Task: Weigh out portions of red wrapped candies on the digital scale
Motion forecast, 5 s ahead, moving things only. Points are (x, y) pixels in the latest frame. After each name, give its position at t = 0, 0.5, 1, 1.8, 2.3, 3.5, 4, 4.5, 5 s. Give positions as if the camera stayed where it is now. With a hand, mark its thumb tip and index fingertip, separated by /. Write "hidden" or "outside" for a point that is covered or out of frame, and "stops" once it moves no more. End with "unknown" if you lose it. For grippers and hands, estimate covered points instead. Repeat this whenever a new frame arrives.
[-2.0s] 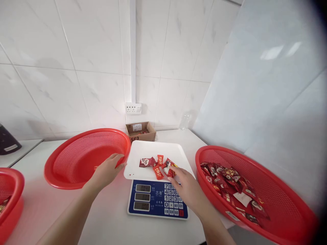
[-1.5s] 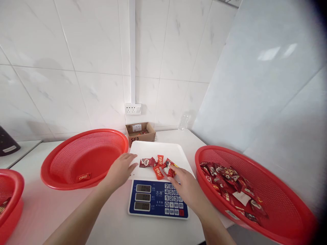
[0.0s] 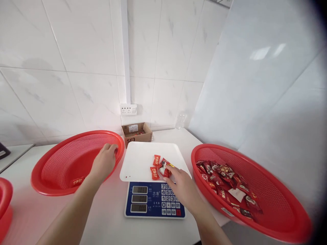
large red snack packet with gold lettering: (166, 168) (166, 168) (166, 168) (165, 167) (164, 165) (156, 181) (158, 175) (159, 177) (160, 187)
orange-red candy with yellow lettering: (154, 173) (156, 175) (112, 156) (103, 166) stops
orange-red candy with yellow lettering: (156, 160) (156, 160) (156, 160) (152, 157) (103, 160) hidden hidden hidden hidden
left hand: (115, 152)/(119, 149) (160, 173)/(155, 171) (113, 153)/(113, 154) (154, 158)/(153, 155) (105, 155)/(108, 156) (151, 182)/(153, 177) (138, 171)/(147, 165) (146, 181)/(137, 154) (139, 172)/(150, 175)
right hand: (167, 177)/(163, 167) (170, 175)/(165, 167) (170, 176)/(167, 174) (170, 176)/(168, 179) (167, 171)/(166, 178) (157, 170)/(156, 173) (167, 174)/(163, 175) (170, 175)/(165, 162) (164, 173)/(162, 186)

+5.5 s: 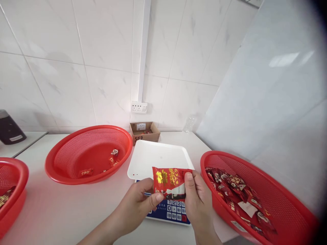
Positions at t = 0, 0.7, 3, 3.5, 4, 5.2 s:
large red snack packet with gold lettering: (171, 184) (167, 195) (89, 163) stops
red candy packet with a line of pale text: hidden hidden hidden hidden (200, 160) (163, 166)
dark red candy with grey picture: hidden hidden hidden hidden (204, 157) (162, 189)
left hand: (162, 188)/(166, 193) (153, 182)/(150, 200) unknown
right hand: (186, 172)/(178, 179) (182, 176)/(181, 192) (209, 194)/(203, 172) unknown

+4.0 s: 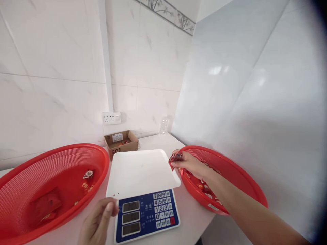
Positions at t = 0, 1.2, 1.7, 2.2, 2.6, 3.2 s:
red candy packet with a line of pale text: (175, 161) (143, 176) (143, 176) (142, 175) (141, 169) (141, 169)
dark red candy with grey picture: (177, 157) (147, 203) (154, 171) (151, 168) (149, 166) (149, 166)
red and white floral candy packet: hidden (142, 226) (132, 212) (135, 211) (134, 203) (139, 210)
left hand: (113, 205)/(115, 208) (146, 212)/(144, 210) (134, 202)/(133, 198) (135, 216)/(134, 196) (131, 202)/(129, 195) (129, 200)/(130, 200)
right hand: (170, 164)/(172, 160) (141, 209)/(138, 207) (158, 168)/(156, 167) (144, 181)/(136, 174) (138, 189)/(135, 185) (135, 203)/(140, 202)

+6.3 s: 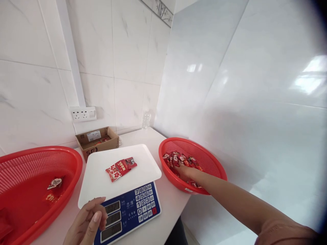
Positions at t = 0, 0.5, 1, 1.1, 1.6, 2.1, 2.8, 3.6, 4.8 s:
red candy packet with gold emblem: hidden (184, 163) (176, 162) (158, 180) (113, 211) (109, 200) (129, 181) (126, 182) (121, 184)
small red candy with white print: hidden hidden hidden hidden hidden (125, 209) (140, 171) (140, 172) (131, 176)
orange-red candy with yellow lettering: hidden (182, 163) (171, 161) (149, 181) (123, 194) (92, 209) (90, 217) (93, 218) (96, 216)

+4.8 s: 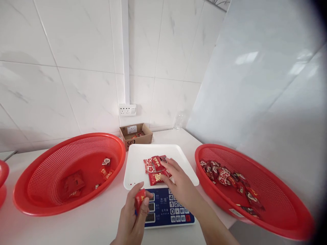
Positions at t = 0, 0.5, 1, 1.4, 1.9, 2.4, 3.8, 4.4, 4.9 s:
orange-red candy with yellow lettering: (141, 199) outside (179, 244) (172, 225) (181, 169) (174, 171) stops
left hand: (146, 199)/(144, 186) outside outside (173, 219)/(169, 236) (174, 225)/(173, 243) (182, 242)/outside outside (129, 212)/(130, 204) unknown
right hand: (162, 176)/(160, 163) outside (178, 232)/outside (171, 232)/(167, 218) (179, 170)/(178, 168) (189, 179)/(186, 178) (192, 173)/(187, 167) (209, 182)/(205, 173) (209, 182)/(205, 173)

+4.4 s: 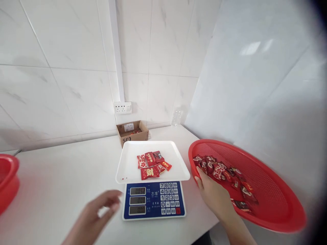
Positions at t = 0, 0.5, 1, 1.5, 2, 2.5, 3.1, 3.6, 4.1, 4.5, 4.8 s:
red candy packet with a line of pale text: (150, 159) (150, 159) (150, 159) (150, 159) (150, 159) (150, 159) (150, 159) (150, 159) (147, 157) (148, 152) (128, 199)
red and white floral candy packet: (142, 161) (142, 161) (142, 161) (143, 161) (146, 159) (126, 157) (100, 155) (68, 195) stops
red candy packet with gold emblem: (150, 173) (150, 173) (150, 173) (150, 173) (150, 173) (153, 171) (101, 161) (90, 179) stops
right hand: (200, 176)/(198, 167) (199, 177)/(197, 168) (199, 177)/(198, 168) (199, 177)/(197, 168) (200, 177)/(197, 168) (200, 178)/(197, 170) (200, 176)/(198, 167) (152, 167)/(153, 154) (147, 162)/(144, 156) (151, 157)/(145, 151) (135, 212)/(127, 204)

